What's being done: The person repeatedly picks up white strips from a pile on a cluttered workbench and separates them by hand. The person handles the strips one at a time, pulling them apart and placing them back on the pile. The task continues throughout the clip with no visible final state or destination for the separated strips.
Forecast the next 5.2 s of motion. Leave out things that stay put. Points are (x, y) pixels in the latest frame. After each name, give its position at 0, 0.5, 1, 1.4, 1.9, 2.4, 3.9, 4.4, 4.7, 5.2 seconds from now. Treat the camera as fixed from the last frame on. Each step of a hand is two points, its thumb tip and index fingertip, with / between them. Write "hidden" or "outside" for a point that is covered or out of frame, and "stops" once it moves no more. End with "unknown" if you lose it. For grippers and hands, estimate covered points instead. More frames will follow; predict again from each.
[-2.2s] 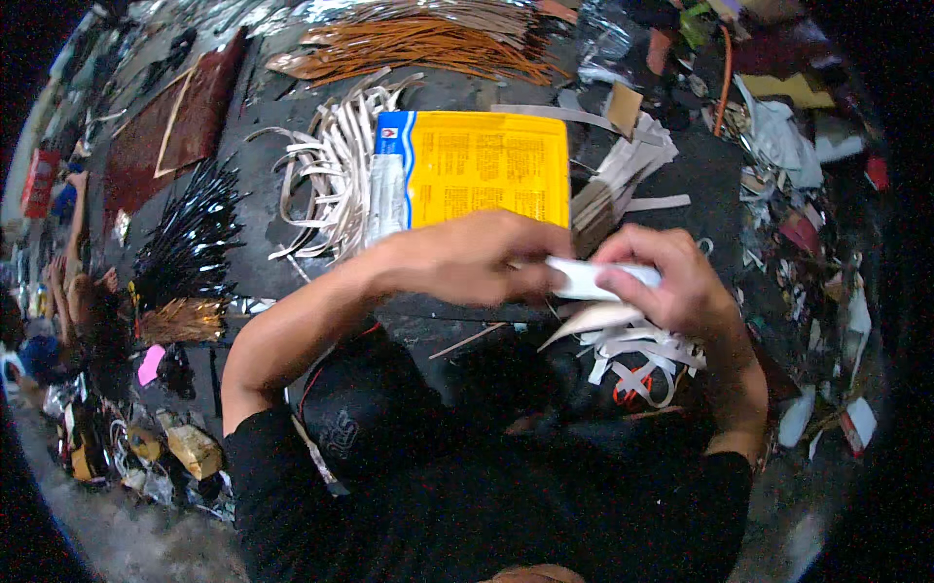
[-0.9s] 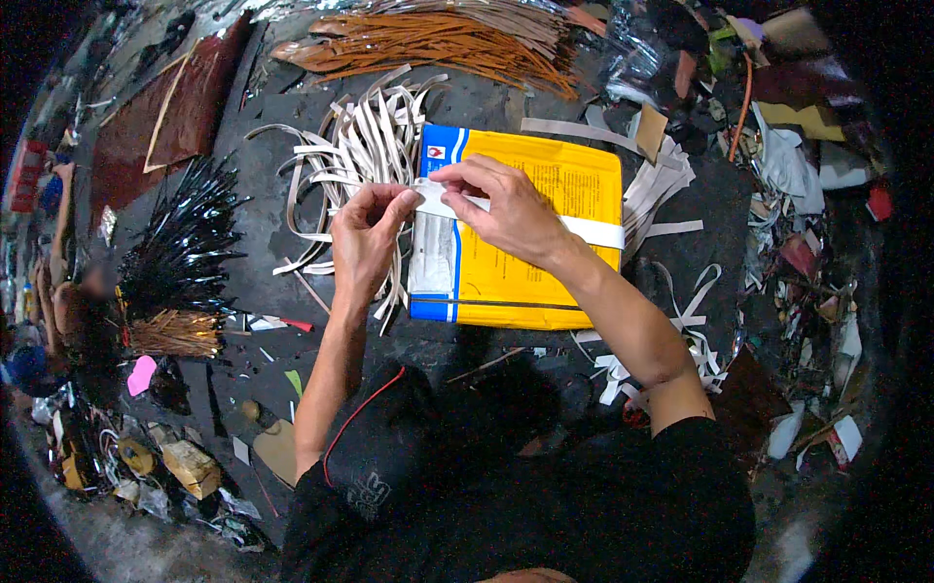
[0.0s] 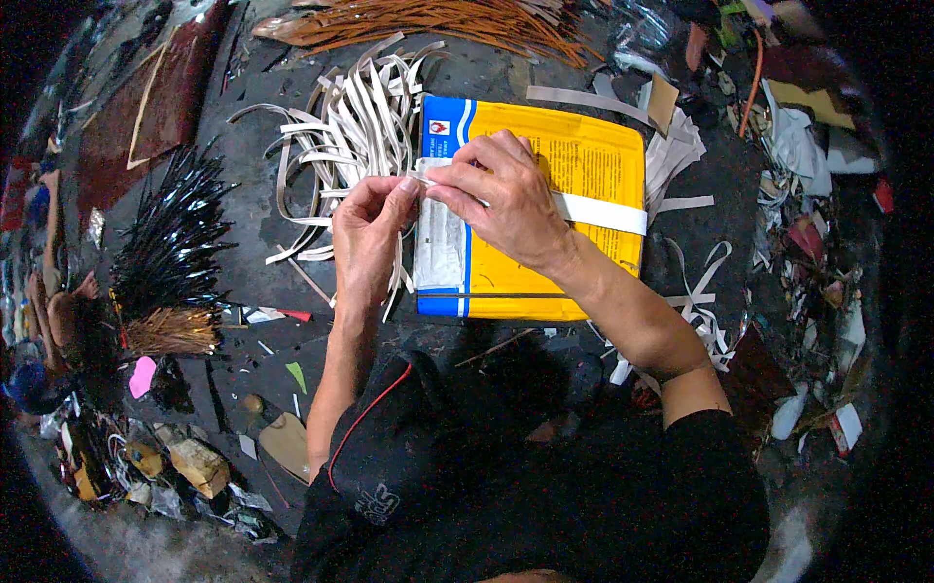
white strip: (549, 203) (516, 189) (498, 195) (497, 193) (502, 197) (493, 196) (480, 196) (467, 200) (463, 211) (423, 199)
left hand: (409, 182)/(413, 187) (390, 177)/(393, 182) (401, 178)/(407, 179) (408, 180)/(411, 186) (405, 178)/(412, 193) (399, 175)/(408, 191) (380, 182)/(388, 191) (347, 178)/(387, 178) (406, 193)/(417, 210) (385, 192)/(395, 210)
right hand: (444, 195)/(442, 177) (453, 195)/(444, 176) (451, 193)/(452, 178) (447, 180)/(460, 172) (455, 202)/(450, 184) (449, 197)/(442, 179) (449, 198)/(446, 181) (442, 204)/(444, 188) (440, 217)/(438, 199) (445, 214)/(439, 195)

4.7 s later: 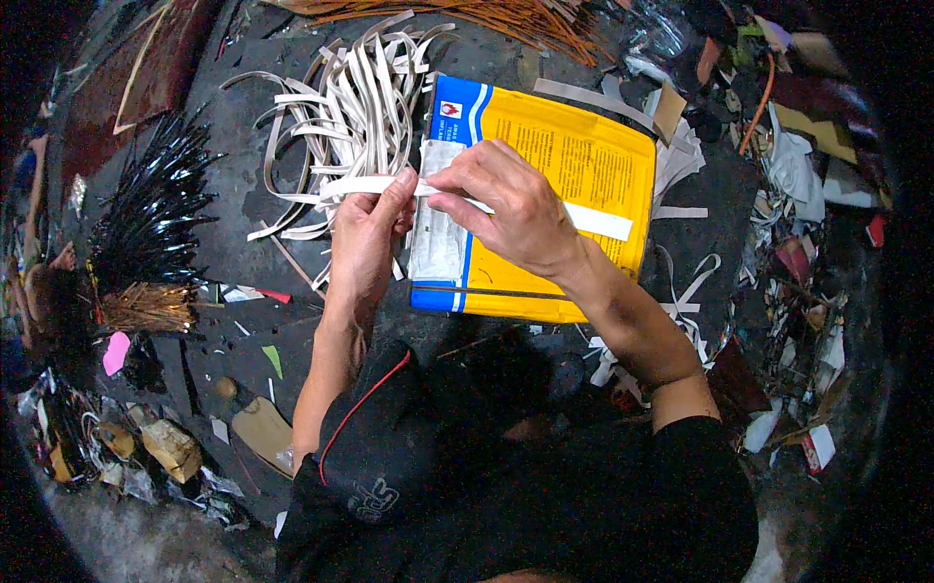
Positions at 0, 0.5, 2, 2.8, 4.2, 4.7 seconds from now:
white strip: (467, 200) (424, 184) (391, 179) (361, 179) hidden hidden
white strip: hidden hidden hidden hidden (748, 284) (674, 311)
left hand: (408, 175)/(416, 194) (382, 173)/(391, 193) (365, 177)/(374, 185) (324, 178)/(327, 186) (588, 188)/(579, 147) (638, 322)/(606, 303)
right hand: (443, 205)/(443, 185) (449, 202)/(445, 181) (452, 195)/(455, 185) (453, 204)/(443, 179) (747, 290)/(760, 289) (722, 352)/(716, 306)

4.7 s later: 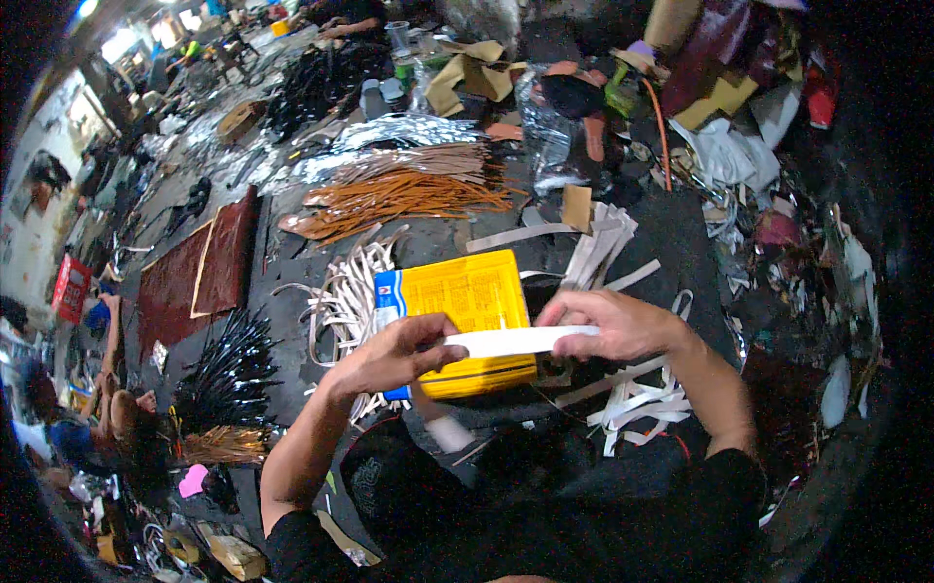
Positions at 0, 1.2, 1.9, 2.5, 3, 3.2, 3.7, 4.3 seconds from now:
white strip: (496, 343) (452, 331) (455, 331) (453, 332) (440, 338) (432, 341) stops
left hand: (464, 355)/(457, 356) (381, 337)/(381, 339) (375, 340)/(381, 341) (376, 337)/(384, 340) (368, 344)/(373, 348) (361, 345)/(366, 348) (373, 338)/(380, 342) (358, 345)/(362, 349)
right hand: (557, 351)/(550, 327) (394, 332)/(391, 326) (393, 346)/(390, 334) stops

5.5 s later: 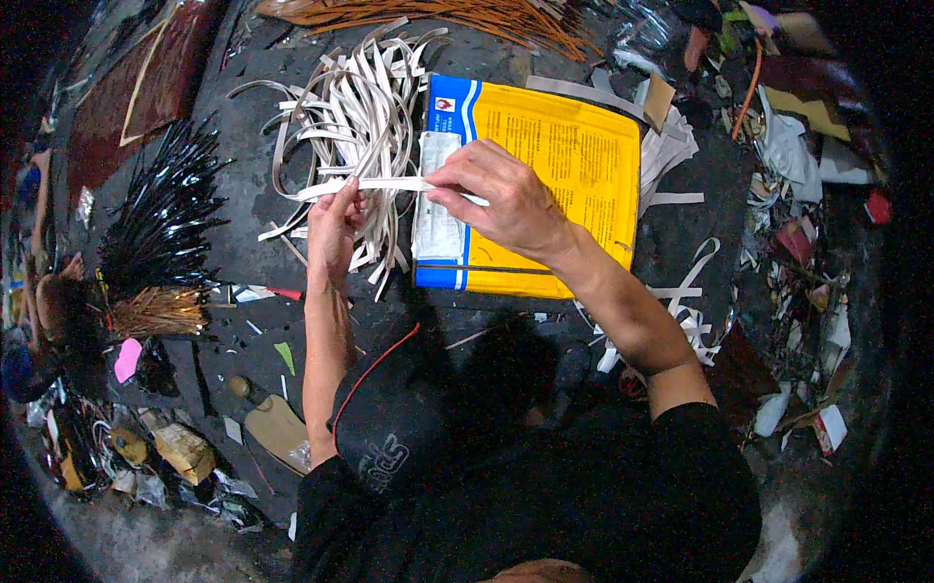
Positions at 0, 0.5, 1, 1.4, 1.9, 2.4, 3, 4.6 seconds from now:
white strip: (416, 184) (391, 184) (368, 182) (355, 183) (344, 180) (338, 181) (334, 178) hidden
left hand: (353, 183)/(359, 190) (330, 184)/(334, 193) (306, 184)/(313, 192) (272, 190)/(288, 193) (389, 173)/(404, 169) (423, 176)/(420, 181) (392, 173)/(397, 176) (639, 284)/(632, 213)
right hand: (444, 200)/(448, 187) (443, 195)/(443, 183) (446, 189)/(444, 182) (444, 187)/(440, 178) (446, 196)/(439, 183) (469, 215)/(452, 196) (453, 225)/(436, 188) (693, 287)/(681, 282)

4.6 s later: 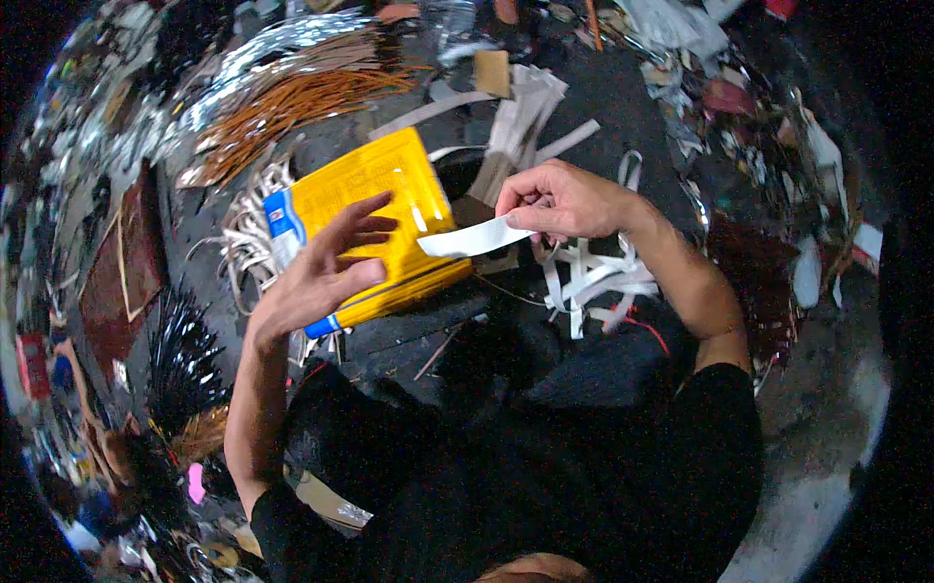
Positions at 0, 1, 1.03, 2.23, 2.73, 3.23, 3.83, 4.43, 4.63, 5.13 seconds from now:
white strip: (482, 238) (364, 239) (364, 242) (366, 236) (360, 242) (354, 249) (332, 258) (332, 259) (335, 262) (343, 259)
left hand: (386, 266)/(389, 213) (286, 272)/(288, 273) (286, 274)/(289, 275) (288, 269)/(296, 273) (288, 272)/(295, 274) (279, 282)/(286, 283) (283, 269)/(290, 269) (284, 269)/(291, 271) stops
right hand: (510, 224)/(509, 227) (301, 261)/(297, 251) (302, 262)/(297, 253) (308, 270)/(297, 261) (311, 268)/(297, 260) (309, 265)/(298, 257) (306, 269)/(296, 261) stops

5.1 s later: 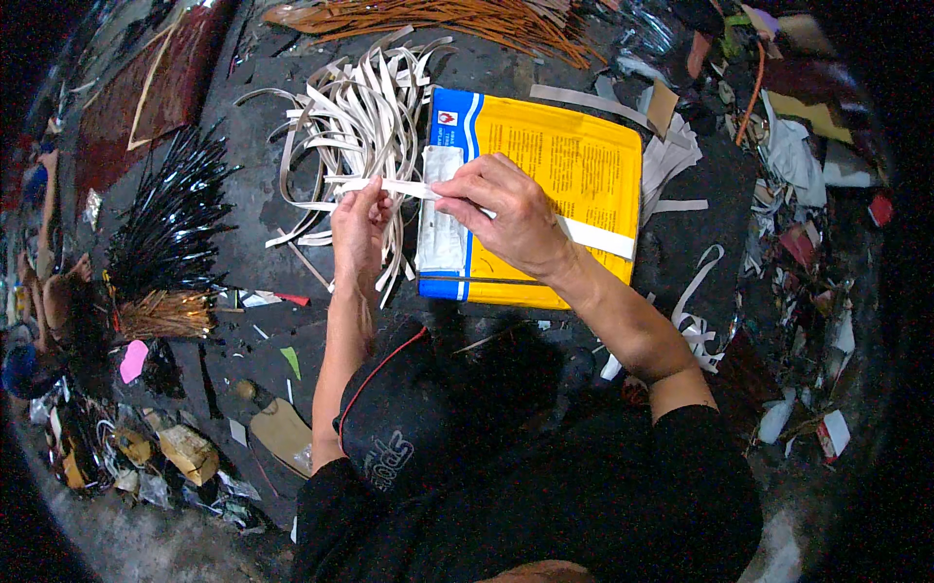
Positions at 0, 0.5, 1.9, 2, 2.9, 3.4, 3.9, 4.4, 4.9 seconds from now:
white strip: (479, 207) (441, 191) (385, 185) (371, 185) (351, 175) (348, 180) (423, 27) hidden hidden
left hand: (373, 179)/(376, 187) (408, 185)/(415, 194) (364, 174)/(397, 182) (406, 178)/(419, 191) (426, 180)/(423, 183) (358, 175)/(365, 164) (336, 161)/(333, 137) (371, 199)/(364, 181) (362, 169)/(362, 145)
right hand: (447, 207)/(443, 189) (442, 202)/(440, 187) (441, 197)/(443, 187) (439, 200)/(445, 189) (454, 200)/(451, 187) (444, 236)/(445, 182) (742, 226)/(748, 201) (629, 332)/(643, 310) (649, 335)/(649, 328)

